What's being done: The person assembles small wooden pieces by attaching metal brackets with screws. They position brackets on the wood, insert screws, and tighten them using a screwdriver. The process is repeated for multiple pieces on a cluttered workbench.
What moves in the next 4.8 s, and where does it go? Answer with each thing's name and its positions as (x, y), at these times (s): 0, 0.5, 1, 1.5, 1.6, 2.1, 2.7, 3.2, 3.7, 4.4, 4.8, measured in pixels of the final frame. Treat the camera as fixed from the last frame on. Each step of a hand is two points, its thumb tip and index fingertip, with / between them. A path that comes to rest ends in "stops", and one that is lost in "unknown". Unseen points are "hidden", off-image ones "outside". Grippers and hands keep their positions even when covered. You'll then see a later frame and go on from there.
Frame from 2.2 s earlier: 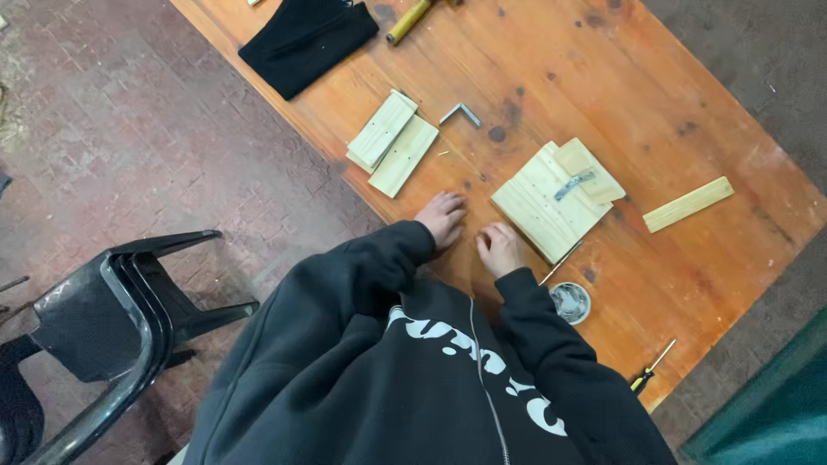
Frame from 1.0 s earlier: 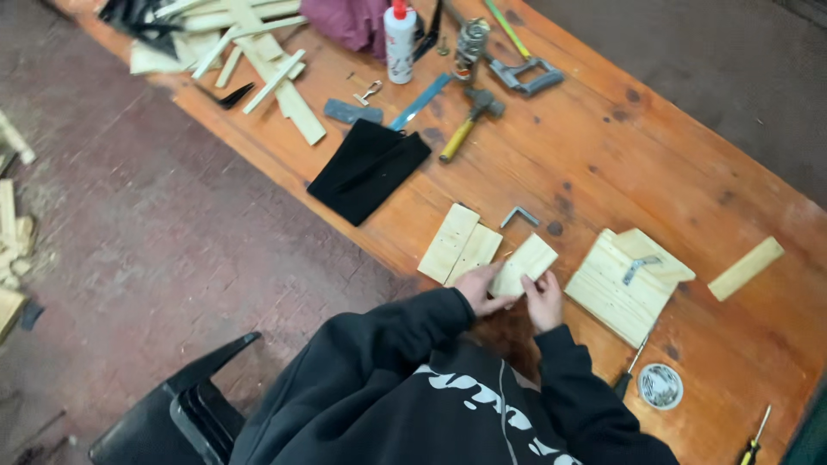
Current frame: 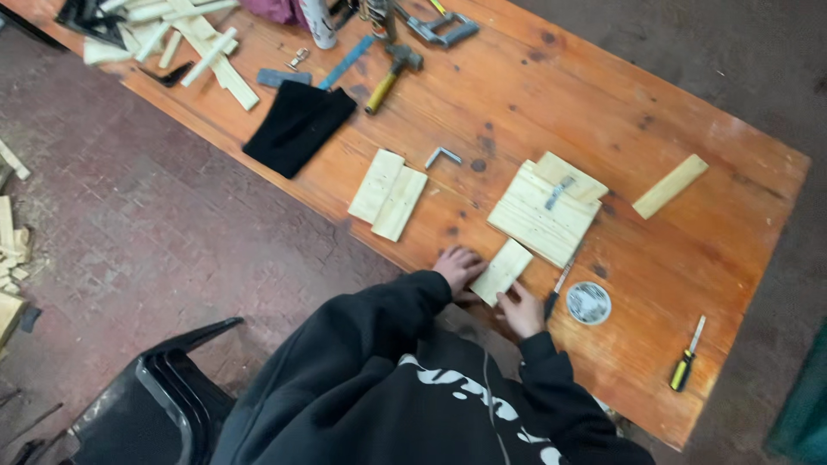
small wooden block: (501, 271) (515, 281) stops
metal L-bracket: (441, 151) (441, 151) (441, 151) (441, 151) (436, 154) (435, 157) (479, 225) (559, 299) (525, 285) stops
left hand: (482, 300)/(489, 267) (494, 313)/(505, 279) (474, 255)/(476, 235) (435, 182)/(422, 166) (434, 180)/(421, 165) (442, 180)/(422, 169) (466, 225)/(467, 223) (500, 280)/(499, 270) stops
right hand: (501, 291)/(516, 283) (519, 313)/(523, 308) (492, 273)/(495, 267) (452, 181)/(460, 163) (449, 181)/(457, 162) (447, 185)/(447, 174) (483, 226)/(491, 210) (560, 307)/(569, 302) (534, 295)/(539, 286) (529, 296)/(534, 287) (529, 298)/(533, 288)

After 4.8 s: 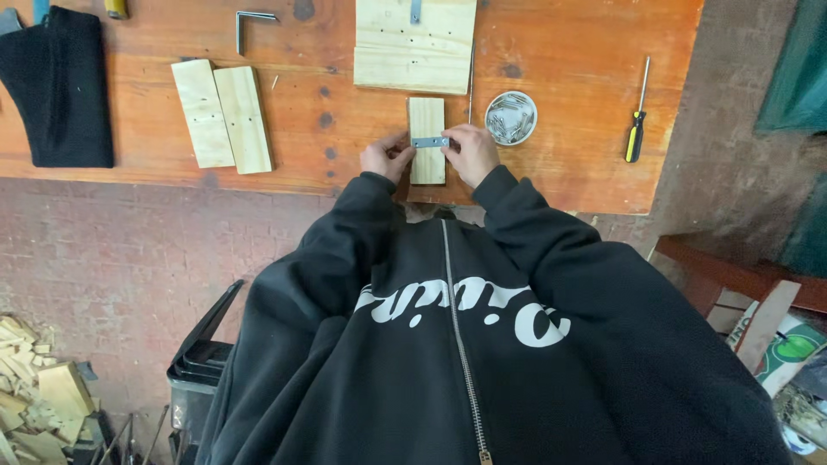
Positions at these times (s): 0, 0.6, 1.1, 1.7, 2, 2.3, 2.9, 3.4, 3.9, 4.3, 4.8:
green and black screwdriver: (470, 97) (470, 97) (470, 97) (470, 97) (470, 97) (470, 97) (470, 97) (470, 97) (470, 97) (470, 97) (467, 135)
left hand: (413, 151)/(404, 135) (413, 151)/(405, 137) (419, 139)/(415, 130) (413, 142)/(406, 136) (425, 138)/(400, 121) (425, 139)/(399, 123) (420, 141)/(394, 125) (420, 142)/(395, 126) (414, 154)/(411, 143) (428, 154)/(427, 145) (441, 148)/(438, 143)
right hand: (443, 155)/(441, 142) (448, 155)/(446, 140) (509, 135)/(509, 122) (497, 126)/(499, 123) (450, 132)/(445, 127) (441, 144)/(436, 141) (426, 149)/(428, 146) (430, 150)/(427, 148) (433, 153)/(430, 143) (435, 153)/(437, 139) (449, 178)/(457, 156)

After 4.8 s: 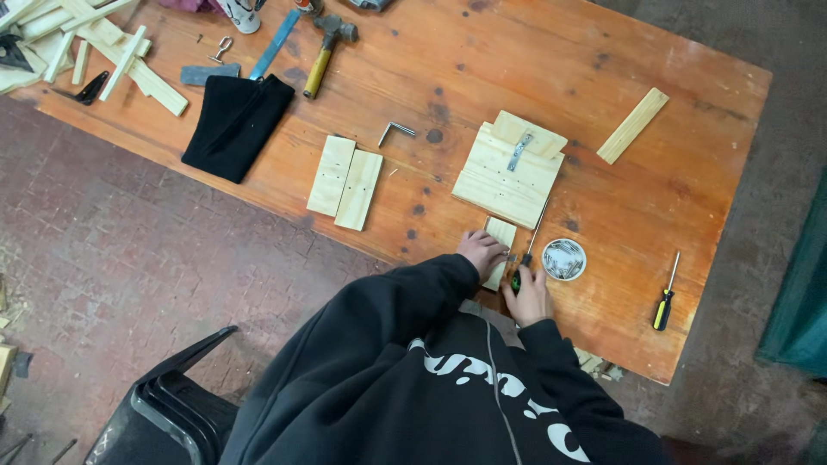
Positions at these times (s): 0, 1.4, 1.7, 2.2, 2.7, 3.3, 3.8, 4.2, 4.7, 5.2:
green and black screwdriver: (527, 256) (555, 242) (550, 240) (546, 242) (546, 242) (537, 240) (532, 246) (524, 250) (528, 250) (532, 252)
right hand: (503, 284)/(514, 269) (567, 235)/(566, 238) (557, 230)/(557, 235) (552, 233)/(555, 235) (547, 242)/(552, 235) (539, 245)/(540, 235) (528, 239)/(527, 230) (516, 255)/(517, 239) (536, 259)/(531, 240) (541, 250)/(550, 245)

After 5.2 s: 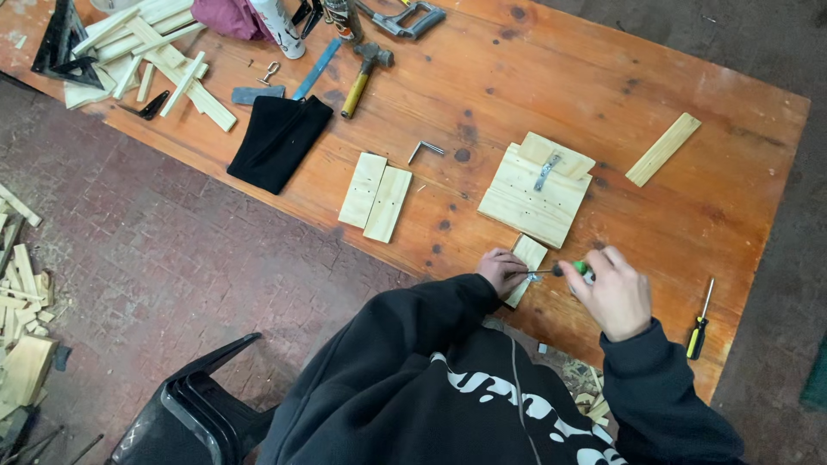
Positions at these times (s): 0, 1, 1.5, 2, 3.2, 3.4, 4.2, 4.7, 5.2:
green and black screwdriver: (558, 270) (569, 271) (567, 270) (561, 273) (552, 273) (557, 278) (554, 275) (557, 278) (608, 303)
right hand: (566, 268)/(577, 264) (571, 271)/(580, 262) (574, 278)/(586, 266) (564, 278)/(574, 271) (563, 276)/(572, 280) (566, 290)/(563, 276) (559, 280)/(565, 275) (562, 293)/(568, 288) (612, 309)/(613, 311)

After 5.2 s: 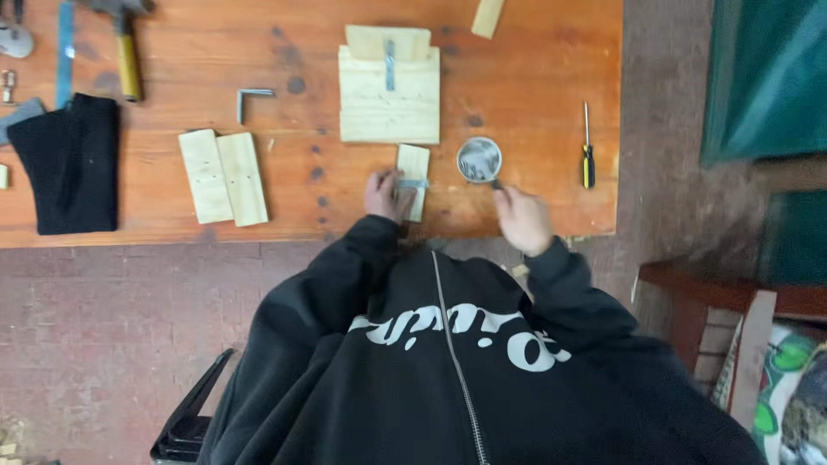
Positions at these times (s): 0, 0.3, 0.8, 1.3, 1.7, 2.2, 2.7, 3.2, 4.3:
small wooden block: (412, 182) (414, 185) (422, 189) stops
metal L-bracket: (413, 183) (416, 186) (426, 190) (428, 189) (429, 189) (429, 190) hidden hidden (432, 190)
green and black screwdriver: (495, 185) (464, 183) (455, 180) (457, 179) (457, 179) (457, 179) (457, 179) (457, 179) (498, 168)
small screw: hidden hidden hidden hidden hidden (467, 167) (415, 189) stops
right hand: (498, 191)/(502, 190) (462, 193)/(469, 194) (454, 195)/(467, 196) (474, 165)/(472, 163) (473, 174)/(468, 167) (461, 167)/(461, 164) (419, 195)/(420, 195) (419, 196)/(431, 197) (506, 185)/(502, 173)

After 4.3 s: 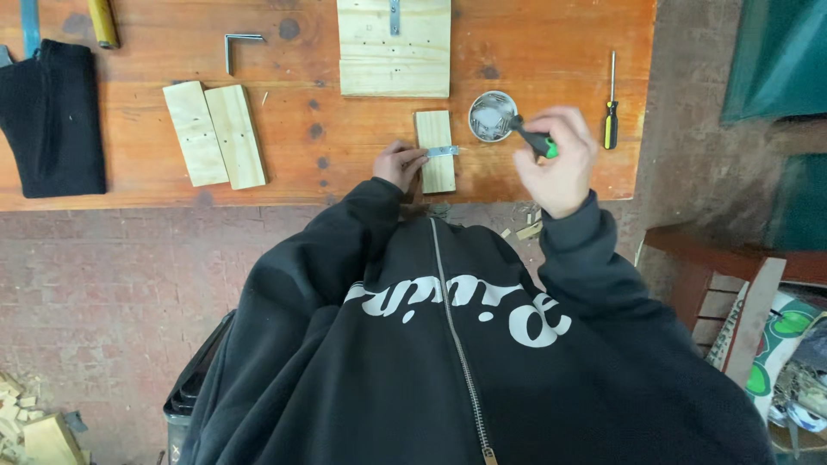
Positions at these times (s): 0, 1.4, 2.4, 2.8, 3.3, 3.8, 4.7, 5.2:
green and black screwdriver: (519, 127) (442, 148) (442, 145) (443, 143) (448, 147) (446, 150) (447, 147) (449, 144)
right hand: (527, 146)/(525, 132) (440, 150)/(449, 133) (438, 141)/(461, 140) (449, 154)/(448, 139) (458, 160)/(453, 147) (457, 163)/(446, 148) (443, 154)/(457, 144) (463, 154)/(450, 146)

